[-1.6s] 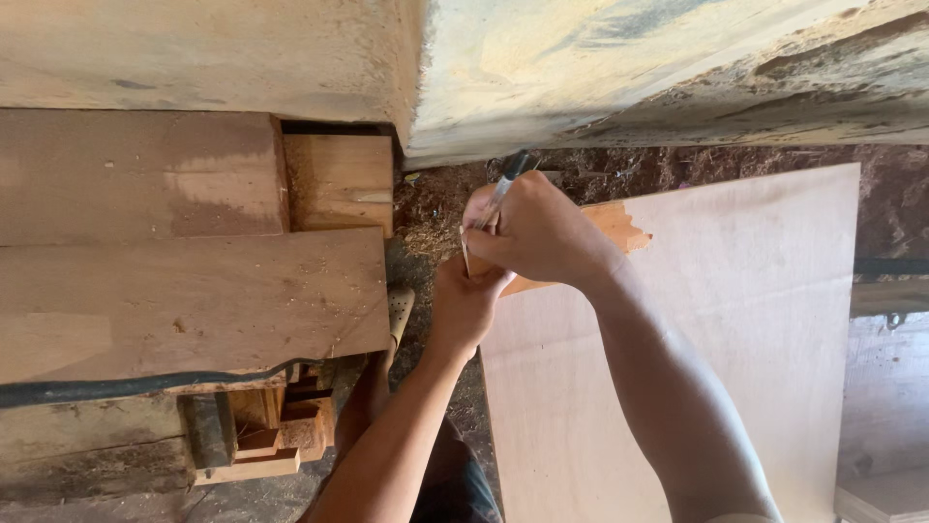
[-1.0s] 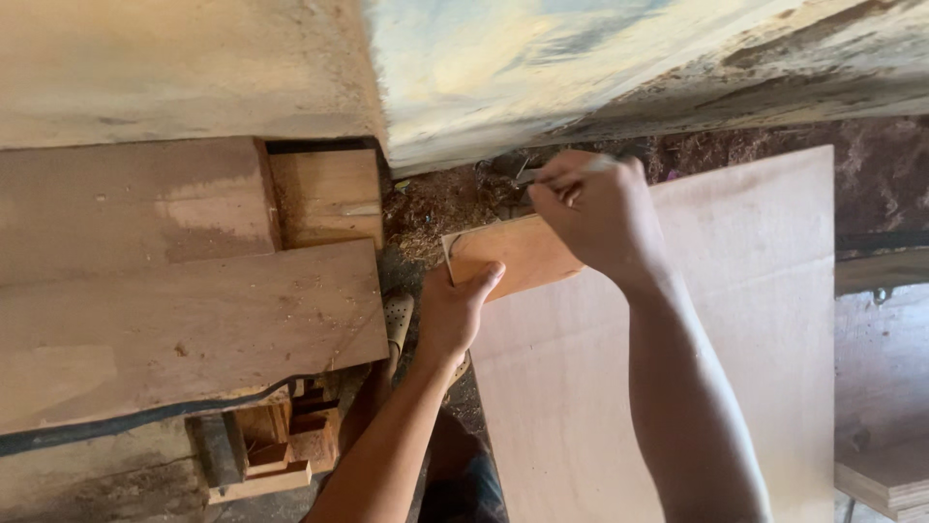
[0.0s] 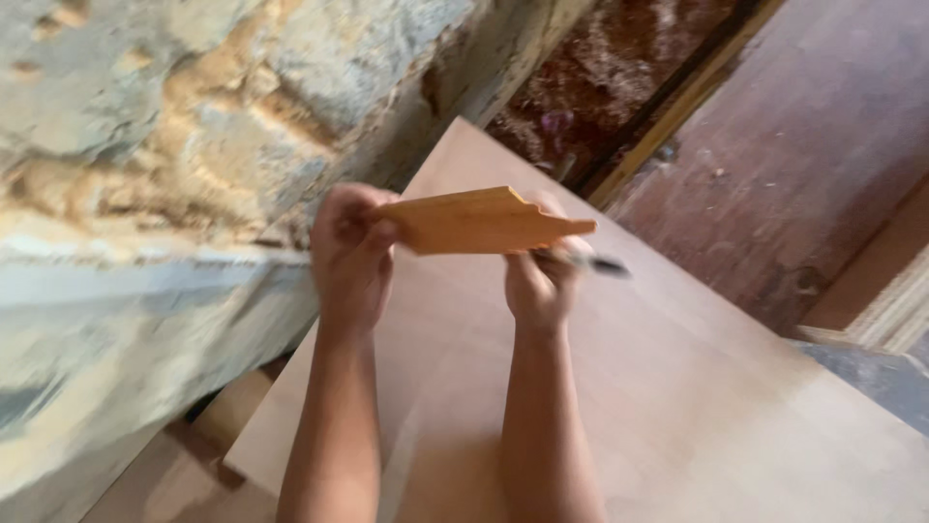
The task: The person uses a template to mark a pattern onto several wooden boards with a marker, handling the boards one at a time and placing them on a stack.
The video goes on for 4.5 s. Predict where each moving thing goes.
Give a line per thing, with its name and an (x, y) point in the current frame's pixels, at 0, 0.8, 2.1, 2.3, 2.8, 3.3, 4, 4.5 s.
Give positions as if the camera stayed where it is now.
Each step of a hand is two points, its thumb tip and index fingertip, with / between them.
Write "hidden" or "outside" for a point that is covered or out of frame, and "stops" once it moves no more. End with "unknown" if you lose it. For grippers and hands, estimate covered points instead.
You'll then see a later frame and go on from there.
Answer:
orange wooden template: (476, 222) (438, 207) (431, 186) stops
marker pen with black cap: (584, 261) (478, 146) (504, 152) (504, 153) (518, 144) stops
left hand: (386, 226)/(374, 211) (423, 197)/(417, 160) (404, 187)/(405, 160) stops
right hand: (505, 233)/(511, 205) (465, 179)/(487, 125) (482, 143)/(480, 121) (482, 142)/(478, 122) (490, 142)/(486, 124) stops

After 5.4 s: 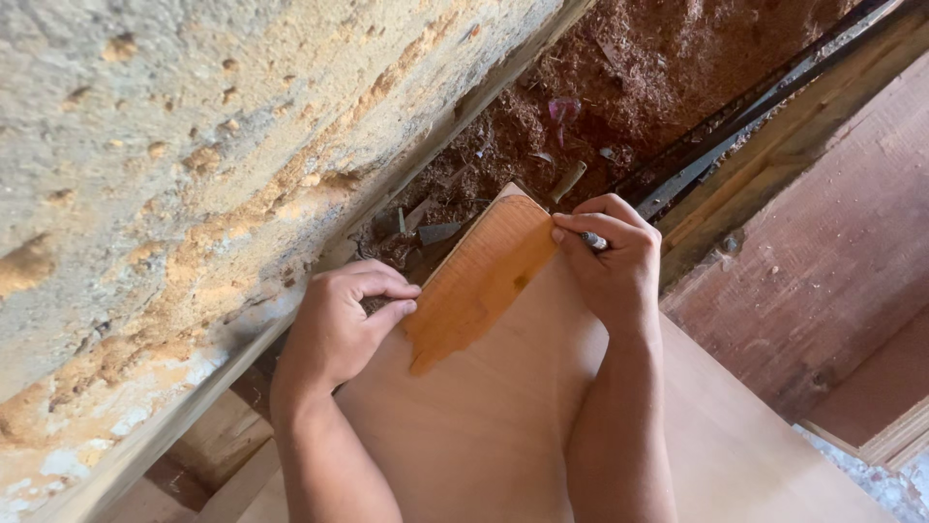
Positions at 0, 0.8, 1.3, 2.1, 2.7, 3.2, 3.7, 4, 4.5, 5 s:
orange wooden template: (479, 279) (501, 267) (501, 269) (500, 271) (471, 284) (344, 407) (363, 469) outside outside outside
marker pen with black cap: (592, 240) (589, 233) (653, 194) (582, 166) (667, 492) outside outside outside outside outside
pinkish-brown plywood board with handle slot: (537, 443) (537, 443) (537, 443) (537, 443) (537, 443) (580, 490) outside outside outside outside
left hand: (411, 305)/(415, 288) (488, 248)/(458, 274) (482, 250)/(459, 270) (484, 249)/(457, 247) (484, 326)/(431, 250) (380, 424)/(302, 411) (404, 476)/(318, 468) outside outside outside
right hand: (560, 228)/(557, 213) (560, 230)/(562, 216) (564, 172)/(549, 186) (516, 184)/(516, 185) (665, 497)/(673, 459) outside outside outside outside outside

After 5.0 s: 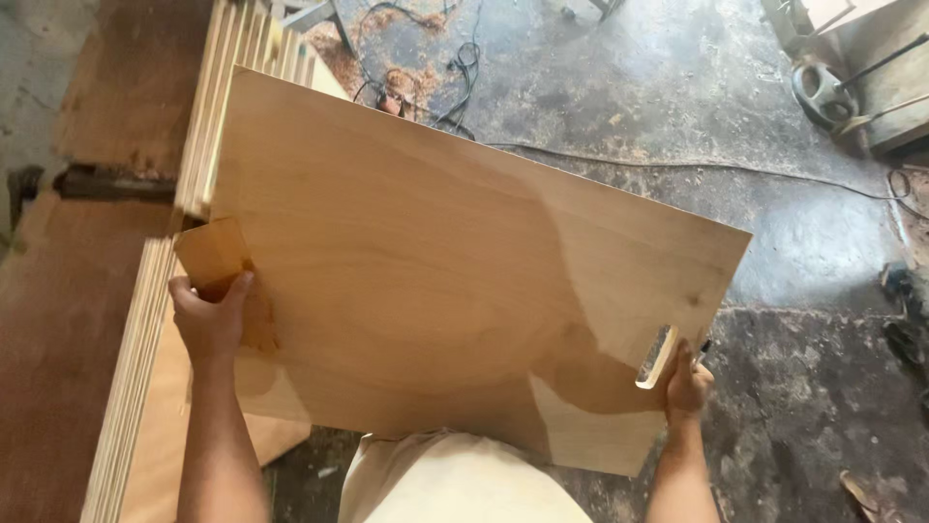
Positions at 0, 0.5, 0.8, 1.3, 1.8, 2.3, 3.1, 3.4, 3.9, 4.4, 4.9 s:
orange wooden template: (225, 269) (329, 79) (323, 22) outside outside outside (483, 209) (503, 276) (526, 333) (534, 466) outside
marker pen with black cap: (701, 354) (694, 120) (660, 35) outside outside outside (339, 122) (324, 140) (361, 176) (359, 433) (294, 479)
pinkish-brown plywood board with handle slot: (457, 291) (509, 87) (485, 3) outside outside outside outside outside outside hidden hidden
pale yellow plywood board with handle slot: (362, 261) (362, 261) (362, 261) (362, 261) (362, 261) (362, 261) (362, 261) (364, 203) (403, 206) (406, 375) outside
left hand: (250, 271)/(205, 275) (346, 78)/(309, 84) (322, 17)/(298, 23) outside outside outside (488, 212)/(473, 230) (505, 283)/(501, 294) (524, 353)/(517, 357) (517, 481)/(511, 449) outside
right hand: (685, 339)/(671, 360) (681, 112)/(671, 138) (649, 25)/(643, 56) outside outside outside (348, 116)/(325, 113) (332, 131)/(296, 122) (374, 177)/(355, 177) (380, 426)/(364, 410) outside

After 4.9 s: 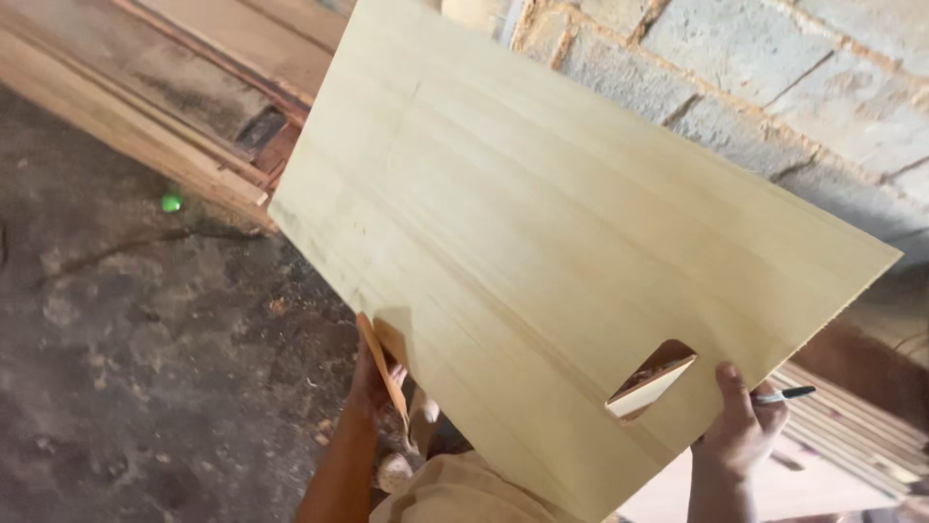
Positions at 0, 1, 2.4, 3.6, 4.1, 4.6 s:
orange wooden template: (383, 370) (352, 150) (428, 230) (441, 245) (453, 257) (453, 260)
marker pen with black cap: (778, 395) hidden hidden (407, 248) (415, 250) (410, 242)
pale yellow plywood board with handle slot: (544, 247) (448, 180) (468, 151) stops
left hand: (371, 318)/(410, 318) (377, 120)/(382, 149) (427, 212)/(433, 226) (449, 248)/(489, 258) (471, 264)/(488, 274) (467, 265)/(485, 277)
right hand: (729, 365)/(719, 356) (472, 296)/(463, 296) (411, 210)/(426, 227) (407, 236)/(417, 255) (420, 248)/(429, 264) (415, 249)/(425, 264)

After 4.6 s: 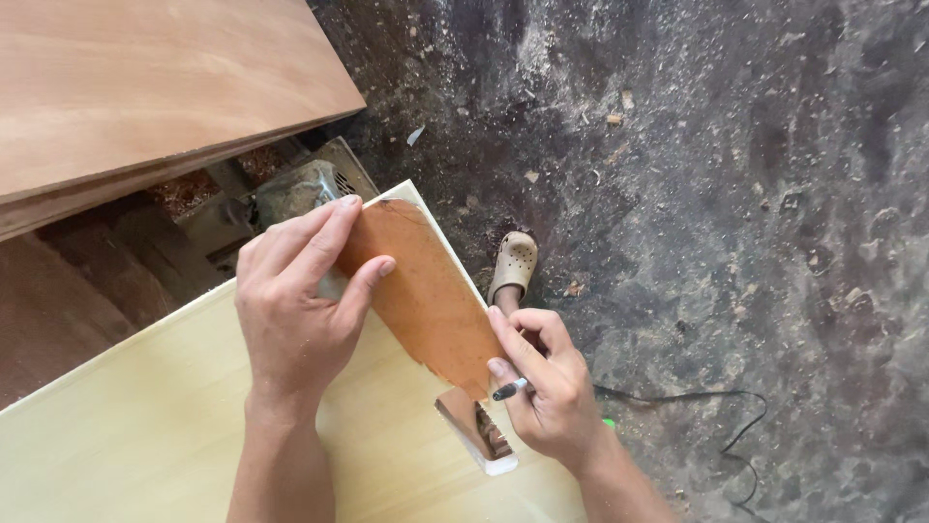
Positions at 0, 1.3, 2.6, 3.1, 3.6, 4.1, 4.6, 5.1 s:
orange wooden template: (421, 295) (423, 293) (426, 300) (420, 308) (422, 307) (414, 314) outside outside
marker pen with black cap: (511, 389) (516, 386) (631, 297) (498, 165) (468, 161) (649, 255) outside outside
left hand: (388, 262)/(353, 201) (402, 266)/(352, 199) (397, 265)/(347, 201) (390, 272)/(344, 205) (394, 271)/(348, 204) (382, 271)/(338, 218) (511, 480)/(518, 445) outside/(516, 521)
right hand: (497, 359)/(494, 314) (497, 354)/(491, 312) (645, 271)/(564, 245) (411, 184)/(408, 176) (391, 183)/(393, 183) (593, 263)/(588, 270) outside/(565, 497) outside

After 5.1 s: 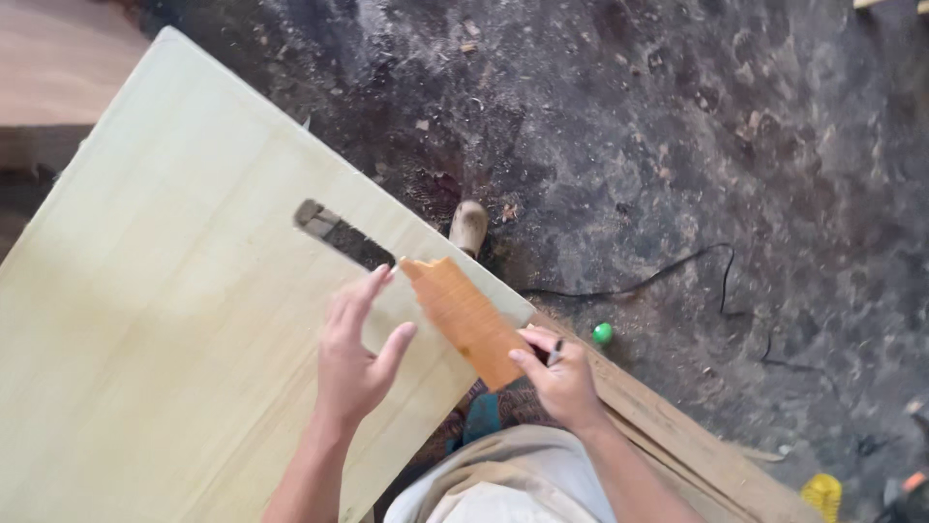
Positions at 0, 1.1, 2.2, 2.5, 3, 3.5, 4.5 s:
orange wooden template: (467, 320) (464, 299) (470, 298) (470, 297) (461, 299) (471, 300) (480, 309)
marker pen with black cap: (555, 353) (542, 370) (542, 373) (540, 375) (538, 364) stops
left hand: (407, 328)/(380, 274) (433, 275)/(438, 243) (432, 269)/(432, 243) (435, 267)/(433, 242) (434, 268)/(432, 243) (447, 267)/(472, 261) (478, 312)/(493, 279)

